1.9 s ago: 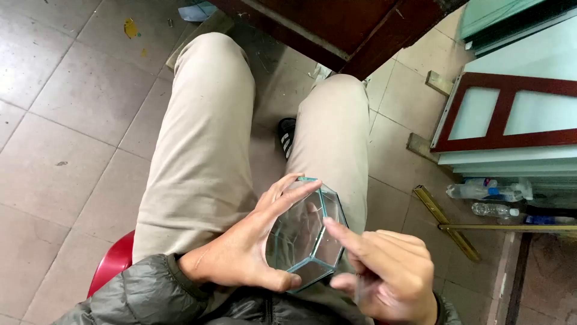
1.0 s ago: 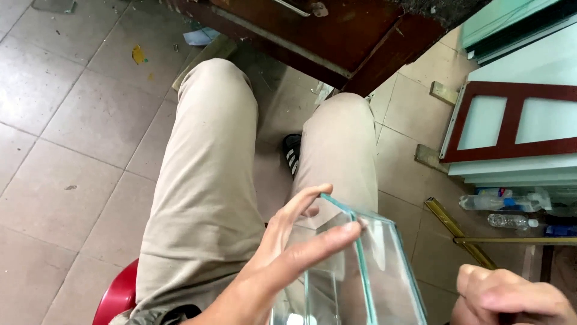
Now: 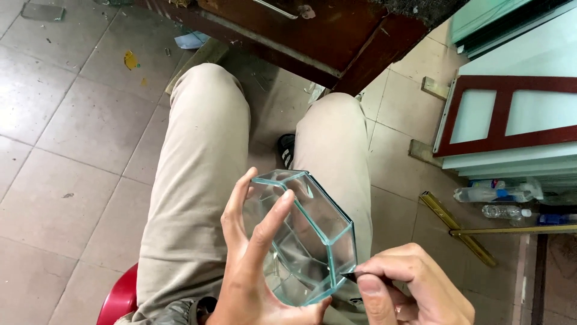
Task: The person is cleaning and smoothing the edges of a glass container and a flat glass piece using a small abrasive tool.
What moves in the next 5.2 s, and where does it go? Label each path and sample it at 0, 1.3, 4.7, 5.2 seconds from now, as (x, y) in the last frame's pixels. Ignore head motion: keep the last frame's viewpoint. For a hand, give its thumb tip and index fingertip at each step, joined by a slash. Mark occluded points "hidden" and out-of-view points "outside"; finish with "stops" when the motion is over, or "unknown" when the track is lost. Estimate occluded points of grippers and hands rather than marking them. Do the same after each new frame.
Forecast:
right hand: (367, 265)/(358, 276) (357, 260)/(353, 266) unknown

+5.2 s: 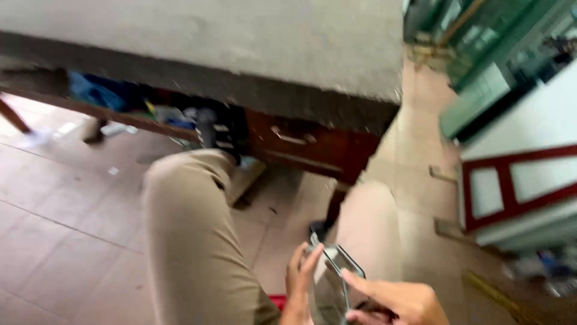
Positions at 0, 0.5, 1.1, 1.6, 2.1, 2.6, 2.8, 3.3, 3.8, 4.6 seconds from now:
octagonal clear glass container: (334, 284) (355, 295) (361, 290) stops
small dark scraper blade: hidden (409, 315) (384, 277) (389, 281) (387, 277) (392, 268) (391, 271) (389, 272) (387, 271) (392, 280)
left hand: (323, 247)/(311, 243) outside/(348, 248) outside/(355, 248) stops
right hand: (348, 321)/(347, 277) (389, 324)/(382, 289) (384, 273)/(385, 277) (380, 275)/(382, 279) (379, 276)/(379, 280) (392, 265)/(388, 269) (383, 265)/(384, 270) (378, 264)/(380, 269) (379, 265)/(380, 269) (379, 277)/(383, 282)

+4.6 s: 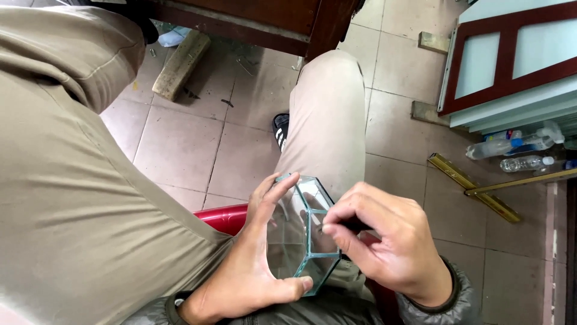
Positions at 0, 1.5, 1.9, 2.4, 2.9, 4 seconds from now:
small dark scraper blade: (345, 225) (358, 263) (382, 229) (373, 229) (397, 224) (346, 224)
right hand: (327, 225)/(332, 227) (343, 307)/(327, 238) (364, 237)/(354, 235) (343, 232)/(362, 242) (364, 206)/(357, 216) (332, 219)/(333, 222)

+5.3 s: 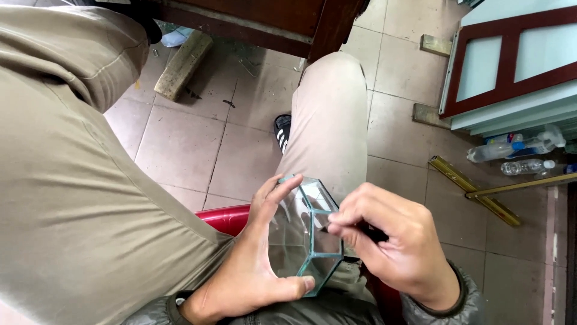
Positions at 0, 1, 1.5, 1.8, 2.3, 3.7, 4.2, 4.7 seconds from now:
octagonal clear glass container: (305, 237) (305, 234) (305, 235) (304, 235) (306, 236) (290, 241) (292, 250) (280, 254)
small dark scraper blade: (352, 228) (392, 228) (351, 223) (350, 222) (353, 240) (347, 235) (375, 235) (361, 299)
left hand: (309, 284)/(301, 181) (309, 283)/(301, 178) (309, 283)/(302, 179) (309, 283)/(302, 179) (309, 284)/(303, 180) (299, 271)/(272, 203) (298, 279)/(280, 222) (296, 288)/(268, 218)
right hand: (333, 234)/(337, 239) (392, 195)/(385, 227) (338, 216)/(341, 222) (335, 225)/(335, 226) (332, 235)/(334, 235) (333, 240)/(329, 231) (359, 234)/(354, 233) (320, 289)/(327, 252)

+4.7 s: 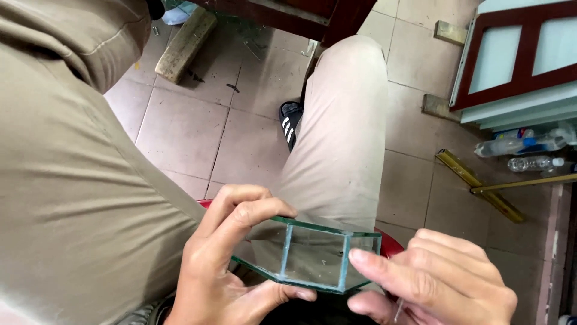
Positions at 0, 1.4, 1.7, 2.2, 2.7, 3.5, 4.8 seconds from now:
octagonal clear glass container: (307, 255) (267, 247) (269, 253) (265, 262) (259, 253) (261, 252) hidden
left hand: (324, 293)/(292, 216) (293, 272)/(258, 212) (266, 277)/(258, 225) (295, 282)/(263, 228) (299, 266)/(259, 217) (304, 275)/(260, 216) (397, 263)/(398, 208)
right hand: (351, 296)/(357, 255) (319, 299)/(321, 306) (327, 286)/(310, 271) (323, 283)/(294, 260) (300, 308)/(286, 256) (312, 302)/(303, 254) unknown

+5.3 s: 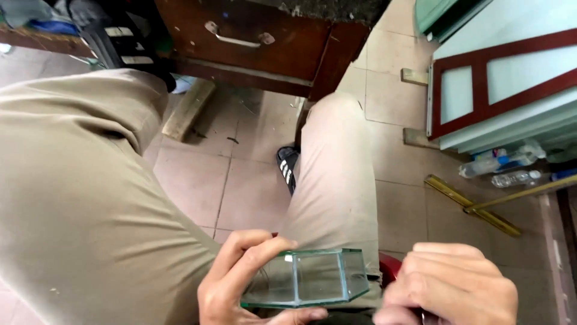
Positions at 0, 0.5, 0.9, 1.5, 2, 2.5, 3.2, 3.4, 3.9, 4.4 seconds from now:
octagonal clear glass container: (305, 278) (302, 275) (301, 271) (305, 267) (314, 256) (316, 270) (310, 277) (308, 277) (308, 276) (320, 275)
small dark scraper blade: hidden hidden hidden (364, 265) (384, 243) (363, 225) hidden hidden hidden (347, 239)
left hand: (333, 311)/(293, 246) (329, 310)/(298, 242) (335, 290)/(304, 243) (333, 285)/(303, 239) (331, 278)/(306, 234) (336, 303)/(299, 241) (343, 311)/(303, 243) (341, 309)/(304, 244) (341, 308)/(303, 246) (344, 311)/(306, 241)
right hand: (376, 270)/(398, 324) (338, 322)/(317, 276) outside/(330, 283) (332, 300)/(324, 232) (353, 283)/(343, 228) (346, 225)/(340, 226) (310, 277)/(303, 267) (311, 278)/(300, 269) (311, 276)/(299, 270) (339, 233)/(330, 231)

